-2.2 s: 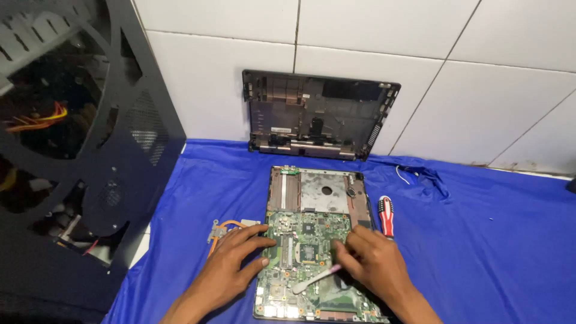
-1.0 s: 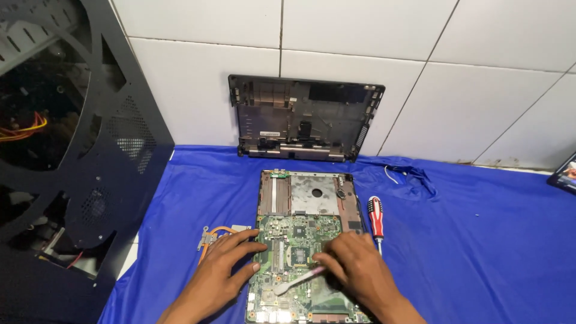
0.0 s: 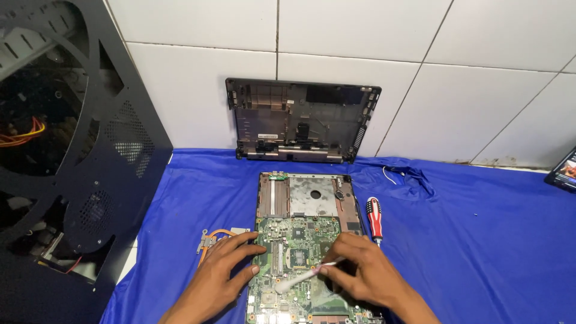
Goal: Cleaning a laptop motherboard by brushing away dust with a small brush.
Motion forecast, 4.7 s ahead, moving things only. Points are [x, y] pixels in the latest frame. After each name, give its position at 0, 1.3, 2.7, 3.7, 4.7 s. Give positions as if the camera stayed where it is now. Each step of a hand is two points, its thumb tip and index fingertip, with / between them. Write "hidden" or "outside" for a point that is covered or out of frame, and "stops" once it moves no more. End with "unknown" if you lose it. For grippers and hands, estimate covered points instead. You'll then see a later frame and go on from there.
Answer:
white and pink toothbrush: [308, 274] [367, 238] [366, 226] [355, 231] [322, 228]
right hand: [321, 270]/[326, 268] [383, 223]/[394, 232] [386, 210]/[396, 225] [363, 234]/[375, 233] [342, 236]/[331, 230]

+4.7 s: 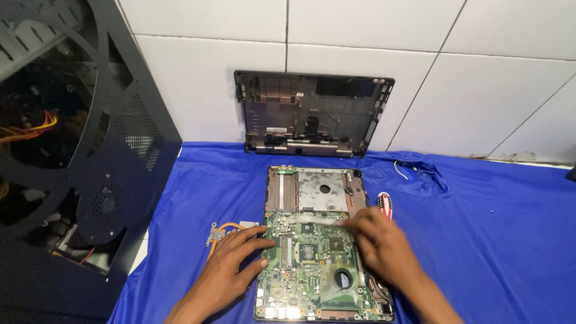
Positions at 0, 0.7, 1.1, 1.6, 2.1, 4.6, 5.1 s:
white and pink toothbrush: [331, 222] [332, 218] [343, 210] [321, 222] [327, 220] hidden [286, 244]
left hand: [266, 261]/[275, 244] [265, 261]/[274, 245] [265, 260]/[274, 244] [265, 261]/[274, 245] [265, 261]/[273, 245] [263, 263]/[267, 240] [263, 263]/[266, 237]
right hand: [352, 231]/[340, 225] [358, 231]/[345, 217] [369, 229]/[354, 214] [351, 236]/[331, 219] [349, 237]/[331, 223] unknown

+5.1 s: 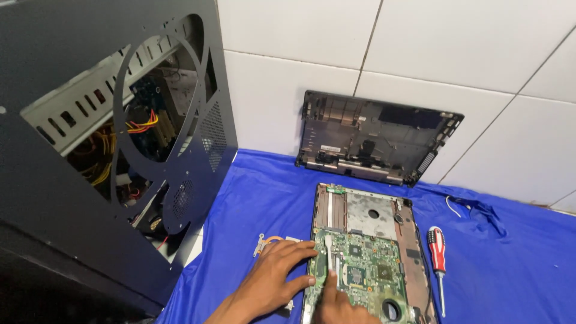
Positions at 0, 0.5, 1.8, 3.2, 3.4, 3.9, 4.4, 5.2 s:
white and pink toothbrush: [330, 265] [333, 276] [366, 258] [372, 299] [345, 307] [366, 310] [374, 304] [380, 312]
right hand: [326, 295]/[332, 269] [335, 280]/[383, 316] [394, 270]/[376, 263] [393, 286]/[401, 296] [368, 297]/[377, 306] [374, 301]/[387, 308] [387, 289]/[396, 302] [388, 296]/[398, 304]

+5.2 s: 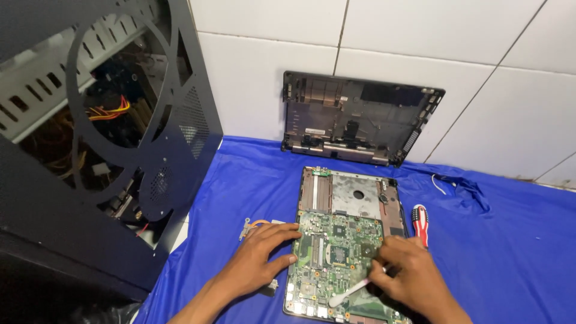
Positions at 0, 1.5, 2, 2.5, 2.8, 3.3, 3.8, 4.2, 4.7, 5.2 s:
white and pink toothbrush: [360, 285] [363, 271] [354, 269] [363, 255] [365, 256] [382, 251] [379, 237] [389, 245] [388, 240] [402, 240]
right hand: [368, 270]/[377, 278] [384, 250]/[390, 263] [365, 254]/[382, 261] [363, 263]/[373, 256] [370, 262]/[382, 259] [387, 254]/[397, 252] [387, 244]/[393, 241] [402, 246]/[406, 240] [399, 241]/[404, 237] [415, 242]/[422, 243]

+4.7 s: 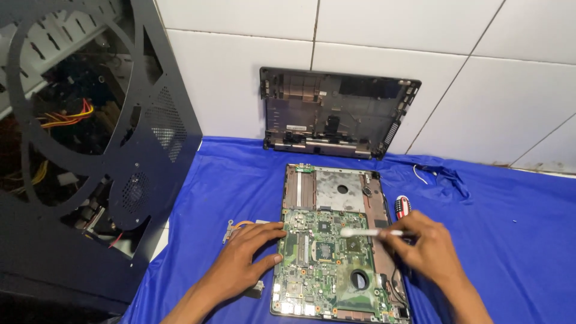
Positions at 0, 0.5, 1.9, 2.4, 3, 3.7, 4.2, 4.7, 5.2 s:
white and pink toothbrush: [373, 233] [388, 232] [393, 229] [374, 228] [380, 224] [357, 240] [365, 251] [389, 227] [383, 243]
right hand: [384, 233]/[389, 229] [400, 233]/[407, 234] [408, 215]/[423, 234] [392, 221]/[406, 231] [399, 217]/[408, 218] [362, 278]/[358, 260] [360, 277]/[364, 264] [410, 240]/[399, 232] [395, 224]/[406, 235]

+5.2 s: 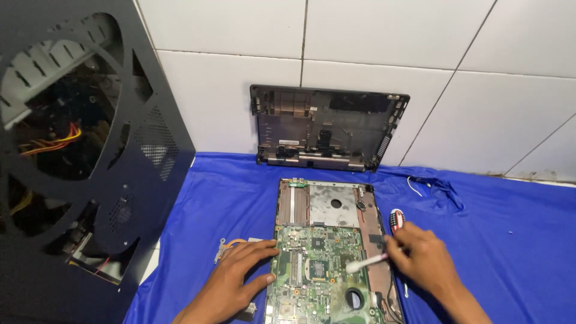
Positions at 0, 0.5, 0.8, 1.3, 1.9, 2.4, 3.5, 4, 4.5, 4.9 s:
white and pink toothbrush: [377, 258] [385, 258] [383, 264] [353, 287] [337, 291] [341, 296] [326, 309] [321, 288] [307, 305] [319, 285]
right hand: [388, 239]/[400, 250] [400, 242]/[410, 251] [398, 243]/[408, 255] [373, 263]/[380, 268] [353, 273]/[357, 268] [359, 273]/[358, 257] [335, 305]/[343, 297] [332, 296]/[332, 286] [326, 319]/[323, 309] [335, 291]/[331, 277]

